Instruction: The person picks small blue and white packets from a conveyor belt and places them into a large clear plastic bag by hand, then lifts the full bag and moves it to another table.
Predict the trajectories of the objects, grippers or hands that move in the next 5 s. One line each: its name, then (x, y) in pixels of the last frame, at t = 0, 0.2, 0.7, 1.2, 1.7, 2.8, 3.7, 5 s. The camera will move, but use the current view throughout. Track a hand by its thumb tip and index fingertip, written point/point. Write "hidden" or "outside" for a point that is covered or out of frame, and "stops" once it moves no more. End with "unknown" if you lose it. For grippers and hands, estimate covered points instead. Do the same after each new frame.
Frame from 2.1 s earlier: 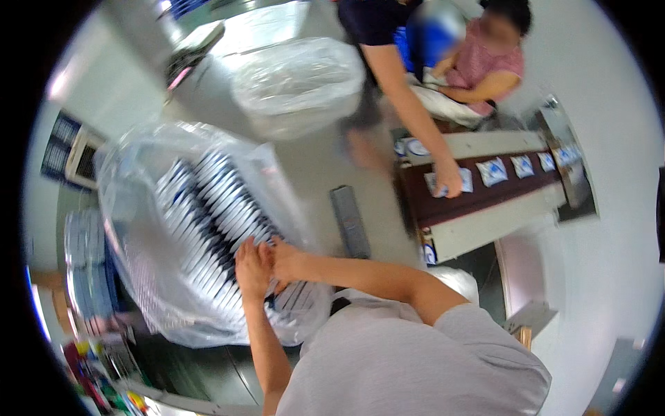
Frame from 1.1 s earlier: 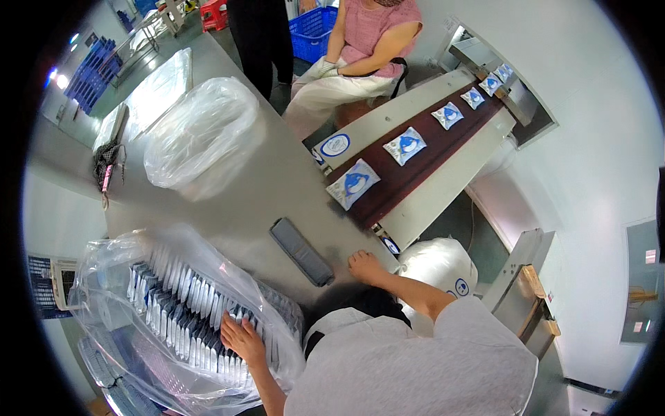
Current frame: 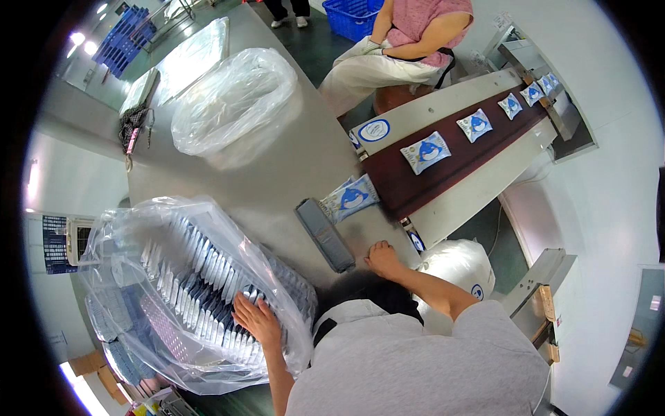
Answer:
stack of blue and white packets: (350, 198) (350, 198) (350, 198) (350, 198) (348, 208) (227, 291) hidden hidden
left hand: (259, 299)/(239, 292) (258, 299)/(239, 292) (259, 295)/(240, 291) (258, 301)/(240, 298) (262, 301)/(240, 296) (271, 321)/(257, 312) (223, 277)/(212, 272) (221, 277)/(210, 272)
right hand: (366, 260)/(376, 251) (368, 260)/(375, 253) (432, 134)/(429, 129) (453, 137)/(449, 129) (357, 212)/(338, 192) (244, 303)/(215, 282) (373, 260)/(377, 257) (402, 160)/(396, 154)

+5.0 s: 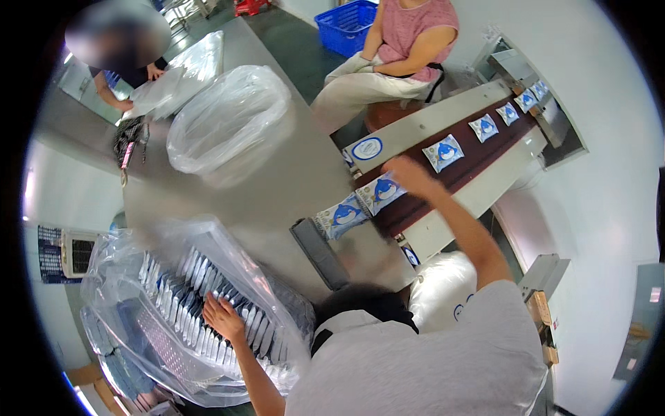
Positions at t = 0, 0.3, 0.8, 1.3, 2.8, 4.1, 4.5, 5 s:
stack of blue and white packets: (345, 215) (345, 215) (352, 230) (333, 234) hidden hidden hidden hidden
stack of blue and white packets: hidden hidden hidden hidden (350, 212) (350, 212) (350, 212) (366, 247)
left hand: (221, 295)/(209, 290) (221, 298)/(210, 293) (223, 299)/(210, 293) (232, 296)/(214, 291) (207, 275)/(189, 271) (210, 285)/(192, 278) stops
right hand: (395, 178)/(389, 173) (426, 172)/(417, 159) (354, 242)/(340, 216) (332, 251)/(330, 217) (361, 270)/(366, 268) (393, 171)/(385, 163) (385, 195)/(376, 184) (376, 263)/(364, 234)

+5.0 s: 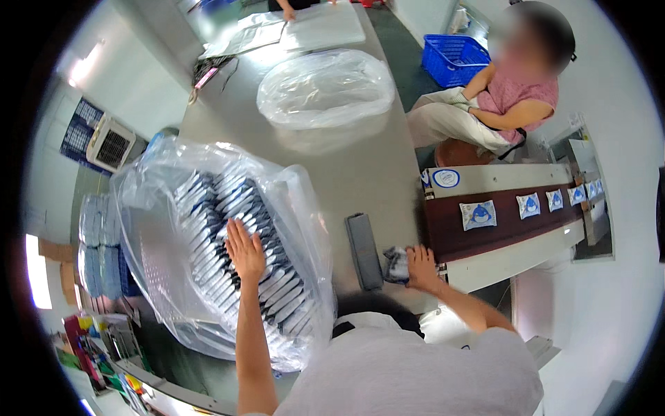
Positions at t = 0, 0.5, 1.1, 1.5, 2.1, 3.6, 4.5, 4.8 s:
large clear plastic bag of packets: (226, 250) (226, 250) (226, 250) (226, 250) (226, 250) (226, 250) (226, 250) (222, 231)
stack of blue and white packets: (400, 264) (333, 205) (250, 192) (248, 192) hidden hidden hidden hidden
stack of blue and white packets: hidden hidden hidden hidden (388, 237) (395, 231) (316, 241) (171, 186)
left hand: (255, 234)/(237, 219) (261, 230)/(240, 218) (263, 233)/(244, 222) (268, 233)/(248, 221) (252, 237)/(237, 227) (248, 238)/(236, 222) (210, 148)/(216, 105) (176, 92)/(179, 94)
right hand: (408, 282)/(410, 251) (321, 265)/(315, 195) (234, 214)/(228, 181) (228, 218)/(226, 189) (274, 232)/(274, 218) (396, 242)/(382, 222) (362, 266)/(339, 198) (207, 193)/(194, 156)

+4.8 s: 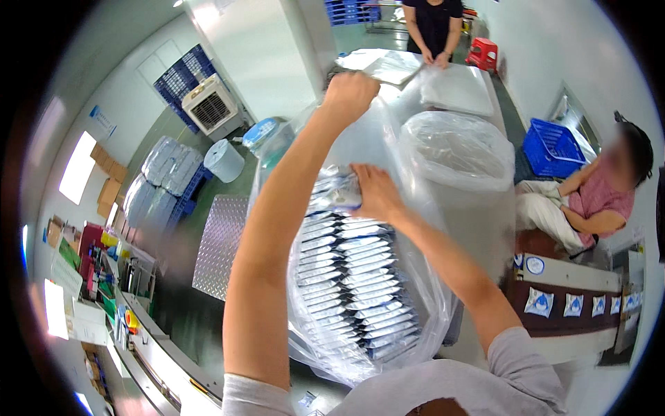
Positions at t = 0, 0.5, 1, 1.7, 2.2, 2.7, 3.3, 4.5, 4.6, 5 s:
large clear plastic bag of packets: (348, 250) (351, 255) (351, 255) (351, 255) (351, 255) (341, 243) (345, 268) (324, 261) stops
stack of blue and white packets: (339, 188) (352, 186) (361, 185) hidden hidden hidden hidden hidden hidden hidden
stack of blue and white packets: hidden hidden hidden (478, 301) (478, 301) (480, 302) (494, 316) (329, 349) (329, 349) hidden
left hand: (368, 98)/(368, 102) (357, 153)/(366, 128) (300, 349)/(304, 340) (330, 346)/(346, 341) (258, 361)/(268, 345) (299, 348)/(303, 342) (321, 356)/(322, 364) (302, 373)/(306, 370) (321, 376)/(323, 377) (336, 378)/(334, 380)
right hand: (355, 209)/(357, 168) (358, 187)/(361, 166) (371, 178)/(381, 174) (451, 367)/(455, 365) (517, 318)/(517, 313) (486, 307)/(485, 290) (496, 342)/(497, 314) (436, 335)/(438, 330) (458, 333)/(459, 331) (457, 361)/(462, 361)

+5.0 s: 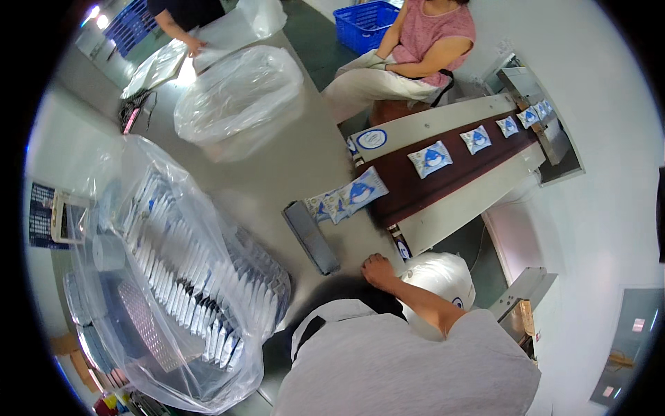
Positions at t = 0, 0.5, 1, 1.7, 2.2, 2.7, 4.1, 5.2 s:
stack of blue and white packets: (348, 199) (348, 199) (348, 199) (351, 242) (365, 265) (360, 237) (211, 338) (211, 338)
left hand: (291, 353)/(294, 355) (289, 351)/(291, 352) (298, 362)/(298, 362) (292, 330)/(294, 326) (369, 289)/(355, 244) (305, 338)/(289, 311) (286, 340)/(281, 335) (287, 346)/(286, 341)
right hand: (364, 269)/(369, 265) (384, 200)/(382, 196) (389, 180)/(377, 168) (365, 254)/(353, 226) (367, 280)/(366, 246) (367, 276)/(355, 246) (357, 273)/(359, 265) (353, 218)/(329, 198)

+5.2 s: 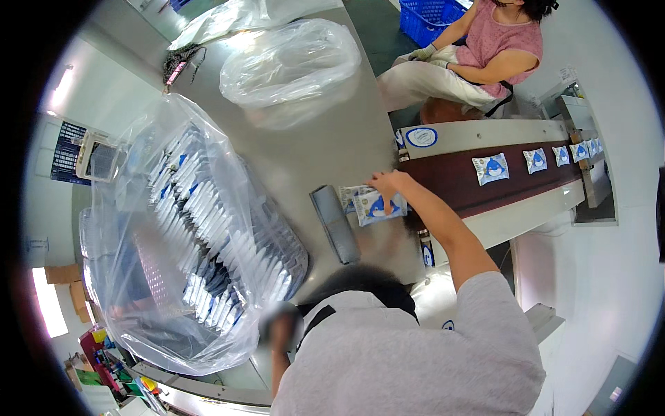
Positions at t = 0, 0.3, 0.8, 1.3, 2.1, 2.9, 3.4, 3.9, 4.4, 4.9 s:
stack of blue and white packets: (376, 205) (374, 236) (390, 267) (366, 243) (179, 266) hidden hidden hidden hidden hidden
stack of blue and white packets: hidden hidden hidden hidden (377, 190) (377, 190) (377, 190) (378, 202) (383, 238) (378, 262)
left hand: (288, 324)/(288, 319) (310, 298)/(313, 293) (385, 286)/(375, 239) (242, 327)/(218, 316) (109, 322)/(104, 303) (280, 310)/(278, 308) (280, 331)/(278, 327) (285, 326)/(283, 324) (351, 276)/(348, 265) (391, 287)/(377, 239)
right hand: (388, 212)/(368, 185) (391, 247)/(379, 218) (386, 278)/(398, 246) (364, 284)/(350, 241) (194, 278)/(179, 250) (380, 266)/(383, 261) (472, 177)/(467, 160) (392, 212)/(378, 184) (384, 266)/(396, 235) (390, 284)/(397, 245)

